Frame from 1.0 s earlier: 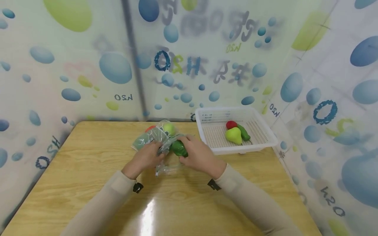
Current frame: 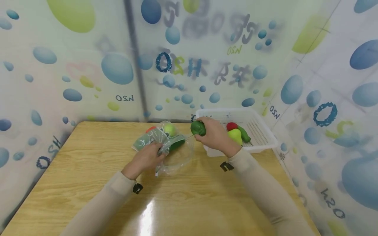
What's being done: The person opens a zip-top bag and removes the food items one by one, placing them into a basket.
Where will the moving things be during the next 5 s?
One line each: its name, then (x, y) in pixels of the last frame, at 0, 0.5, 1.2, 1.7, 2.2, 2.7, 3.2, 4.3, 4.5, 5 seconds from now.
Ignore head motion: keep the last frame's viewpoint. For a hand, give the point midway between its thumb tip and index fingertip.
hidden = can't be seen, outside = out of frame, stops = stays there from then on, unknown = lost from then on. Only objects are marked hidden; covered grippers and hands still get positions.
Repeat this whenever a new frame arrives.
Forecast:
dark green avocado: (198, 128) (211, 121) (216, 125) stops
dark green cucumber: (177, 144) (177, 144) (177, 144) (177, 144) (177, 144) (177, 144) (177, 144) (169, 158) (167, 158) (170, 152)
right hand: (193, 128) (206, 121) (214, 125) (211, 123) (191, 141) (171, 156) (173, 151) (168, 160) (166, 159) (167, 156)

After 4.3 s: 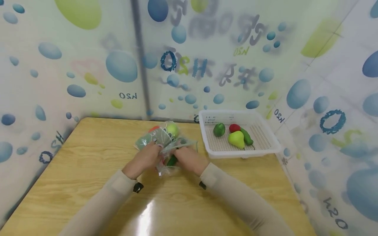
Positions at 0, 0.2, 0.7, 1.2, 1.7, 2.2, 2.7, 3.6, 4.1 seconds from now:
dark green cucumber: (172, 161) (170, 160) (172, 156) (176, 151) (190, 137) (205, 127) (227, 127) (237, 144) hidden
right hand: (169, 160) (168, 159) (169, 157) (171, 153) (183, 139) (199, 127) (221, 128) (237, 143) (223, 138)

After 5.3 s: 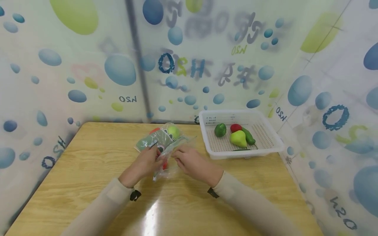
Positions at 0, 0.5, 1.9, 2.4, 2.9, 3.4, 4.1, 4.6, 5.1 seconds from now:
pinkish-red wax apple: (165, 165) (165, 165) (167, 161) (171, 159) (177, 153) (187, 144) (214, 130) (215, 135) (215, 140)
left hand: (160, 159) (160, 159) (158, 156) (158, 156) (156, 148) (155, 147) (155, 142) stops
right hand: (170, 158) (171, 158) (162, 162) (164, 157) (173, 154) (182, 145) (208, 130) (209, 136) (210, 140)

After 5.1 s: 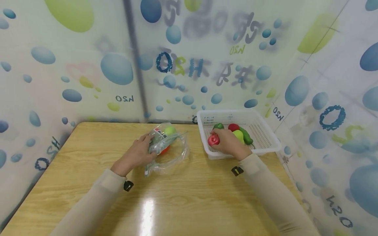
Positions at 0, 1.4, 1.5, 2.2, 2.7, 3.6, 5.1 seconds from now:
orange-red tomato: (164, 150) (164, 150) (164, 150) (168, 156) (168, 157) (172, 155) (205, 127)
left hand: (151, 144) (158, 143) (157, 143) (157, 145) stops
right hand: (208, 140) (168, 157) (168, 159) (166, 155) (164, 158) (169, 157) (199, 127)

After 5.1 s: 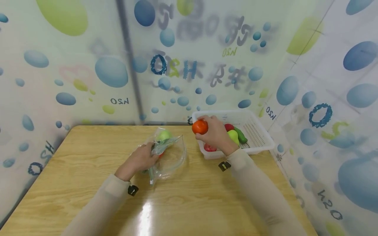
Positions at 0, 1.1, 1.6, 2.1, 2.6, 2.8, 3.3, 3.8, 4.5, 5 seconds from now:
orange-red tomato: (200, 127) (206, 135) (214, 140) stops
left hand: (153, 149) (152, 149) (152, 149) (152, 149) (152, 152) (152, 156) (151, 158) (151, 159) (152, 157) (150, 155)
right hand: (194, 127) (201, 131) (198, 128) (177, 143) (162, 156) (162, 156) (160, 158) stops

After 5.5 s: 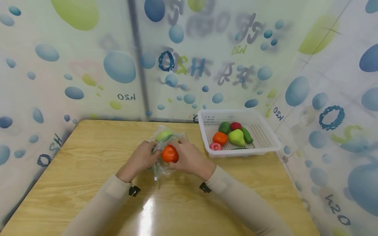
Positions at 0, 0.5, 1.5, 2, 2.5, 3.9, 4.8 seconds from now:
orange-red tomato: (170, 154) (175, 152) (204, 124) (209, 122) (209, 129) stops
right hand: (165, 155) (170, 152) (199, 124) (206, 123) (206, 130) (182, 141) (165, 157)

